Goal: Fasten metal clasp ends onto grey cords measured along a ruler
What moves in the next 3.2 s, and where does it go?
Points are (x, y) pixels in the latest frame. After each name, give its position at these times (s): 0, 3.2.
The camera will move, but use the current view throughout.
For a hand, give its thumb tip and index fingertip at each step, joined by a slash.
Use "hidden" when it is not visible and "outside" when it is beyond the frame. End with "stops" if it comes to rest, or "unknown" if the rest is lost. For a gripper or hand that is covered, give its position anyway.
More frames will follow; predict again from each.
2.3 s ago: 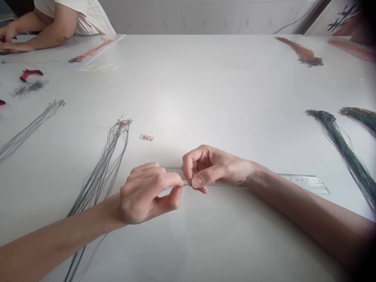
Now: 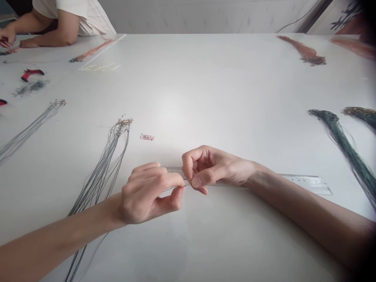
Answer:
grey cord with metal clasp: (187, 185) outside
left hand: (180, 181)/(186, 191) outside
right hand: (192, 185)/(196, 183) outside/(373, 97)

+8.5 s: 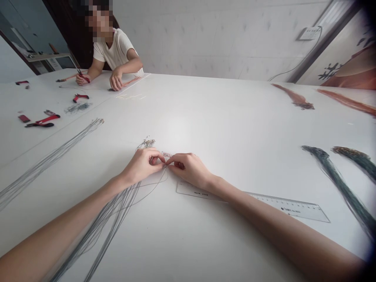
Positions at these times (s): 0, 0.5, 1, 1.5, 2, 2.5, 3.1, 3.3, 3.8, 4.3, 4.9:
grey cord with metal clasp: (157, 184) (160, 183) (161, 182) (164, 180) (164, 181) (164, 180) (176, 170) (178, 174) (180, 182) (180, 186) (180, 187)
left hand: (162, 163)/(165, 164) (159, 159)/(164, 159) (150, 151)/(158, 153) (168, 161)/(170, 163) (167, 160)/(169, 163) (168, 161)/(170, 164) (175, 171)/(174, 175) (174, 175)/(173, 179) (175, 183)/(176, 188) (177, 186)/(177, 190) (177, 188)/(176, 194)
right hand: (174, 167)/(168, 169) (173, 167)/(169, 170) (175, 163)/(174, 166) (175, 163)/(173, 165) (175, 159)/(175, 164) (175, 160)/(176, 164) (185, 171)/(185, 175) (187, 175)/(187, 177) (191, 180)/(190, 181) stops

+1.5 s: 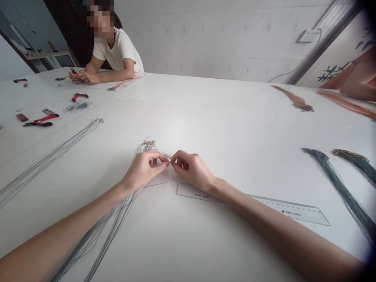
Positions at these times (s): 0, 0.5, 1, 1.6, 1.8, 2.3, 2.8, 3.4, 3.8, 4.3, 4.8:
grey cord with metal clasp: (164, 182) (164, 182) (164, 182) (176, 172) (178, 175) (180, 183) (180, 187) stops
left hand: (168, 162)/(170, 165) (167, 161)/(170, 165) (168, 162)/(170, 165) (175, 173)/(174, 176) (175, 177)/(174, 181) (175, 185)/(176, 189) (177, 188)/(178, 192) (177, 190)/(176, 195) stops
right hand: (175, 165)/(173, 166) (175, 160)/(175, 165) (175, 161)/(176, 166) (186, 173)/(186, 176) (187, 176)/(188, 178) (191, 181)/(191, 183) stops

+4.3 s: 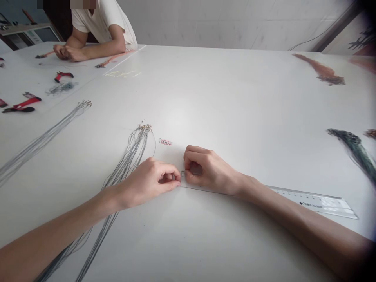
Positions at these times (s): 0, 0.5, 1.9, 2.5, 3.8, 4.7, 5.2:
grey cord with metal clasp: (182, 181) (181, 181) (182, 181) (179, 167) (189, 167) stops
left hand: (177, 182)/(175, 188) (178, 182)/(175, 188) (177, 182)/(177, 188) (176, 164)/(173, 168) (184, 167)/(185, 174) (185, 168)/(185, 176) (186, 169)/(186, 177)
right hand: (193, 173)/(194, 174) (193, 172)/(194, 173) (192, 172)/(193, 173) (192, 166)/(193, 166) (195, 165)/(202, 170) (195, 167)/(198, 168) (199, 168)/(203, 172)

